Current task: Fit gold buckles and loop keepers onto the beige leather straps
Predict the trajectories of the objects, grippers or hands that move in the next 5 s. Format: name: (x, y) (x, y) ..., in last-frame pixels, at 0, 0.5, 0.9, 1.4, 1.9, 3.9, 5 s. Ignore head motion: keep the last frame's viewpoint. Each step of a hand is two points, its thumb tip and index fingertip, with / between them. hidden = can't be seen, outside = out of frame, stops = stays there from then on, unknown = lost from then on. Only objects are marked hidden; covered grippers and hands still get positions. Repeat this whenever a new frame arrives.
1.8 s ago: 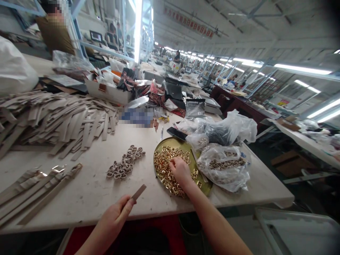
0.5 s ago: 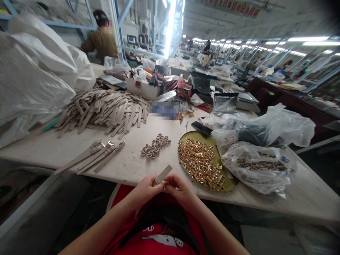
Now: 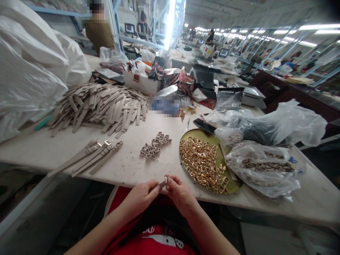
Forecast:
beige leather strap: (163, 184) (166, 186) (169, 195) (159, 180) (157, 168) hidden hidden
gold buckle: (167, 179) (163, 190) (162, 198) hidden hidden hidden hidden
right hand: (168, 181)/(166, 178) (168, 185)/(166, 189) (165, 199)/(168, 201) (177, 168)/(176, 170) (171, 139)/(168, 138) unknown

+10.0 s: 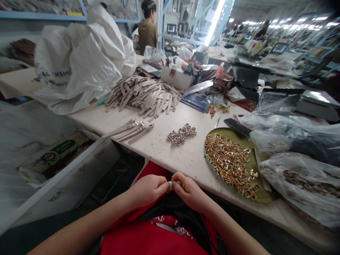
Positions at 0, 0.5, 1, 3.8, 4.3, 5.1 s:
beige leather strap: hidden hidden hidden hidden (148, 127) (171, 160)
left hand: (171, 183)/(165, 195) (173, 187)/(164, 195) (168, 185)/(163, 193) (154, 118)/(156, 118) (163, 108)/(159, 108) (181, 155)/(180, 152)
right hand: (173, 184)/(173, 186) (172, 180)/(173, 185) (168, 183)/(170, 189) (154, 162)/(150, 159) (181, 158)/(177, 154) (209, 143)/(206, 141)

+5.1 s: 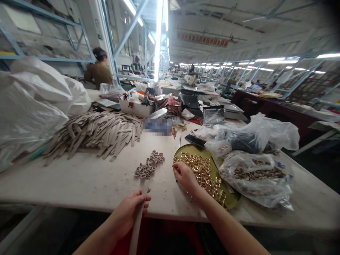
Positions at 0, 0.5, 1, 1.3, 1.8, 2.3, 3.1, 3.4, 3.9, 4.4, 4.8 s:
beige leather strap: (140, 209) (142, 197) (152, 178) (155, 190) (164, 189) (165, 180) (160, 178) (163, 184) (160, 195) (166, 196) (164, 205)
beige loop keeper: hidden (158, 156) (158, 171) (159, 183) hidden hidden hidden hidden hidden hidden hidden
gold buckle: hidden hidden hidden hidden hidden hidden (164, 187) (166, 192) (169, 188) (158, 199) (157, 209)
left hand: (149, 197)/(149, 192) (148, 190)/(152, 180) (153, 179)/(155, 186) (155, 190)/(157, 199) (160, 195)/(162, 185) (164, 182)/(162, 190) (165, 186)/(164, 188) (163, 190)/(163, 195) (157, 198)/(155, 208) (161, 203)/(161, 206) (161, 210)/(157, 221)
right hand: (176, 169)/(173, 168) (158, 160)/(156, 159) (160, 170)/(161, 173) (158, 185)/(158, 183) (158, 194)/(162, 194) (184, 160)/(184, 159) (166, 194)/(166, 177) (167, 193)/(166, 187) (170, 188)/(169, 185) (161, 199)/(160, 198) (163, 207)/(165, 212)

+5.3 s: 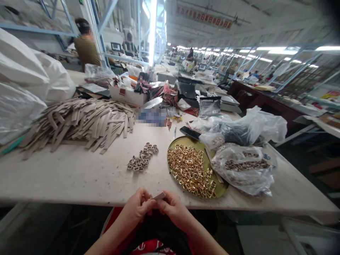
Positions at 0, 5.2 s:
right hand: (155, 201)/(156, 207) (245, 156)/(246, 155)

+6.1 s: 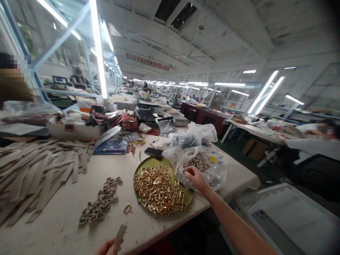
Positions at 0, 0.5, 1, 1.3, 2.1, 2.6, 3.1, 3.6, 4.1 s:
beige leather strap: hidden (117, 221) outside outside (101, 253) (106, 238) (116, 249) (116, 244) (114, 246)
shiny metal keeper: (185, 172) (119, 213) (122, 213) hidden hidden (109, 235) (115, 236) (120, 238) (119, 239)
beige loop keeper: hidden hidden hidden (96, 226) (111, 244) (118, 241) (124, 242) (123, 239) hidden
right hand: (185, 173)/(186, 172) (123, 210)/(121, 220) (119, 228)/(116, 226) (99, 233)/(96, 236) (110, 237)/(114, 230) (115, 234)/(115, 226) (125, 218)/(117, 224) (125, 244)/(119, 225) (122, 234)/(120, 233)

